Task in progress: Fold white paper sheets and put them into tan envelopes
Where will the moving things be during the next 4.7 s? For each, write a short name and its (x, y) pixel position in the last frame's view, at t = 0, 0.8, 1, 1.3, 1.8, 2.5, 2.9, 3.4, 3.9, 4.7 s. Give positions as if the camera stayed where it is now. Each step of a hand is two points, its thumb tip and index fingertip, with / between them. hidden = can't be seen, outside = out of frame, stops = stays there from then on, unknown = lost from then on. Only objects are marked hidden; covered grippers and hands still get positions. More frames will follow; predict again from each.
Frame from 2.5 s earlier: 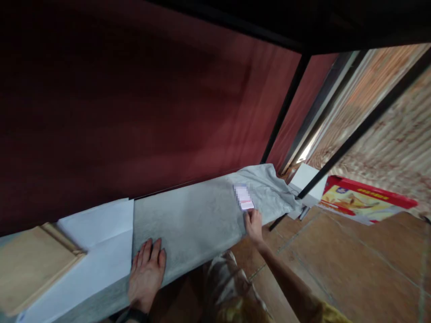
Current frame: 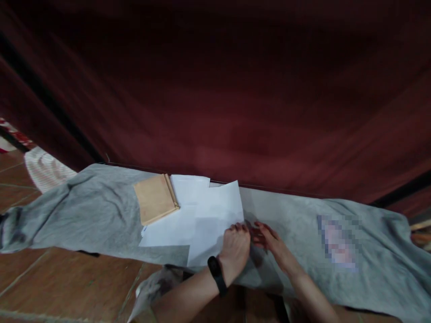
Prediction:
white paper sheet: (217, 220) (252, 219) (252, 218) (251, 217) (249, 217) (250, 217) (250, 216) (246, 215) (247, 213) (251, 214)
left hand: (241, 236)/(243, 232) (258, 238)/(254, 221) (256, 238)/(254, 222) (246, 233)/(249, 221) (243, 226)/(237, 210) (249, 240)/(249, 223) (243, 229)/(239, 212) (249, 212)/(248, 201) (243, 209)/(234, 196) (253, 232)/(250, 215)
right hand: (261, 227)/(254, 226) (269, 223)/(266, 217) (273, 224)/(276, 209) (250, 227)/(251, 214) (261, 230)/(270, 217) (256, 242)/(264, 225) (266, 234)/(274, 221) (253, 216)/(259, 206) (262, 215)/(274, 209) (262, 241)/(269, 222)

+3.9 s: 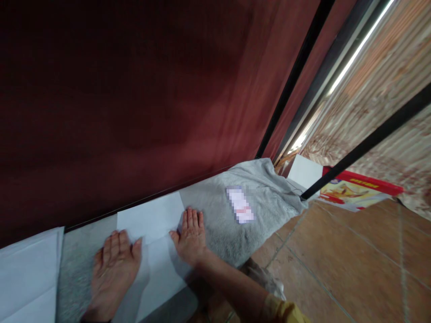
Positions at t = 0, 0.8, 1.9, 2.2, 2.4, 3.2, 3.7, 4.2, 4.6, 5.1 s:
white paper sheet: (154, 240) (154, 242) (153, 241) (154, 241) (153, 241) (155, 244) (154, 242) (152, 244) (155, 246) (157, 249)
left hand: (137, 246)/(122, 234) (158, 268)/(153, 245) (143, 239)/(135, 225) (140, 237)/(128, 225) (144, 236)/(138, 221) (144, 247)/(136, 231) (157, 266)/(147, 244) (143, 257)/(129, 240) (151, 238)/(141, 225) (123, 241)/(116, 233)
right hand: (169, 233)/(184, 213) (173, 269)/(178, 238) (157, 242)/(160, 223) (165, 224)/(176, 208) (163, 225)/(173, 208) (162, 252)/(170, 227) (168, 272)/(175, 241) (181, 244)/(188, 224) (162, 232)/(165, 217) (149, 225)/(149, 211)

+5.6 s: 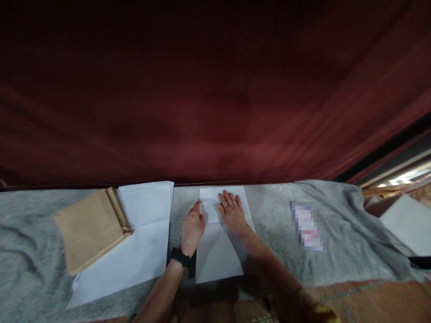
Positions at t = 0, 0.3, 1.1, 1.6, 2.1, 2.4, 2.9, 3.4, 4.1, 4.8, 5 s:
white paper sheet: (225, 225) (224, 225) (222, 222) (223, 221) (223, 222) (226, 218) (225, 216) (223, 213) (224, 219) stops
left hand: (198, 215)/(200, 202) (218, 212)/(215, 200) (229, 238)/(228, 222) (213, 272)/(227, 249) (209, 268)/(223, 251) (212, 246)/(212, 243) (209, 231)/(202, 212) (205, 222)/(203, 224) (203, 228)/(199, 218) (204, 231)/(204, 220) (204, 230)/(203, 221)
right hand: (220, 206)/(220, 195) (223, 205)/(224, 194) (236, 234)/(237, 218) (256, 242)/(246, 224) (257, 243)/(246, 224) (256, 241)/(244, 227) (254, 227)/(251, 234) (251, 221)/(249, 223) (251, 224)/(251, 217) (231, 226)/(230, 212) (229, 229)/(230, 214)

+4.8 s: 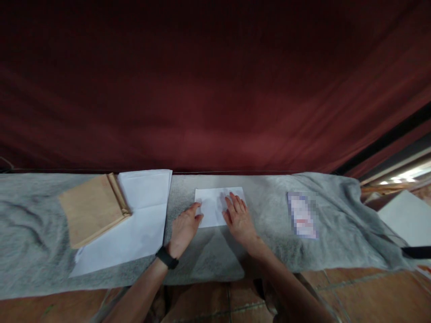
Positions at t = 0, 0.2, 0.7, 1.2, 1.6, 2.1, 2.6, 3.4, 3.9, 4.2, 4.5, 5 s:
left hand: (199, 216)/(199, 207) (199, 215)/(198, 207) (227, 221)/(223, 204) (219, 218)/(214, 201) (220, 223)/(225, 205) (222, 214)/(219, 200) (224, 219)/(218, 202) (226, 229)/(222, 211) (226, 226)/(221, 211) (224, 220)/(218, 204) (226, 217)/(220, 201) (227, 216)/(221, 201)
right hand: (226, 212)/(225, 199) (224, 216)/(226, 202) (230, 215)/(227, 201) (243, 209)/(245, 197) (220, 215)/(218, 200) (225, 203)/(226, 192) (245, 204)/(247, 202) (245, 210)/(243, 211) (245, 212)/(244, 212) (246, 213)/(245, 211) (246, 209)/(246, 211) (246, 210)/(250, 210)

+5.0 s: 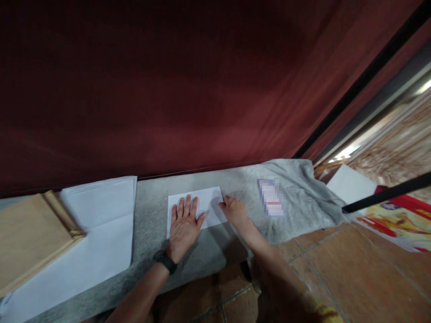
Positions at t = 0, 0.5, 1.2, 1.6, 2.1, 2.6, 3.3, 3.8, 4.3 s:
left hand: (203, 214)/(196, 200) (195, 215)/(196, 200) (185, 213)/(173, 202) (196, 214)/(191, 199) (195, 213)/(192, 198) (194, 213)/(180, 201) (196, 215)/(191, 200) (195, 214)/(190, 200) (191, 208)/(186, 194)
right hand: (222, 203)/(226, 203) (195, 208)/(195, 198) (212, 206)/(219, 192) (207, 207)/(210, 193) (199, 211)/(202, 197) (209, 209)/(215, 193) (206, 211)/(207, 196) (202, 212)/(205, 197) (202, 205)/(205, 193)

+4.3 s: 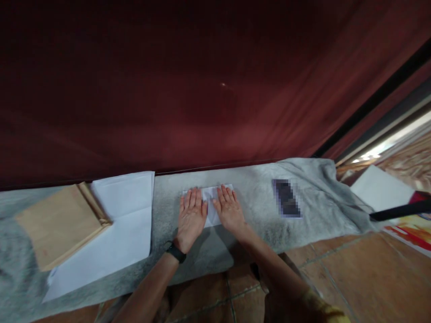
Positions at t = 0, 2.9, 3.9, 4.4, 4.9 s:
right hand: (215, 202)/(218, 190) (236, 210)/(235, 196) (209, 206)/(207, 196) (214, 206)/(217, 192) (223, 206)/(227, 192)

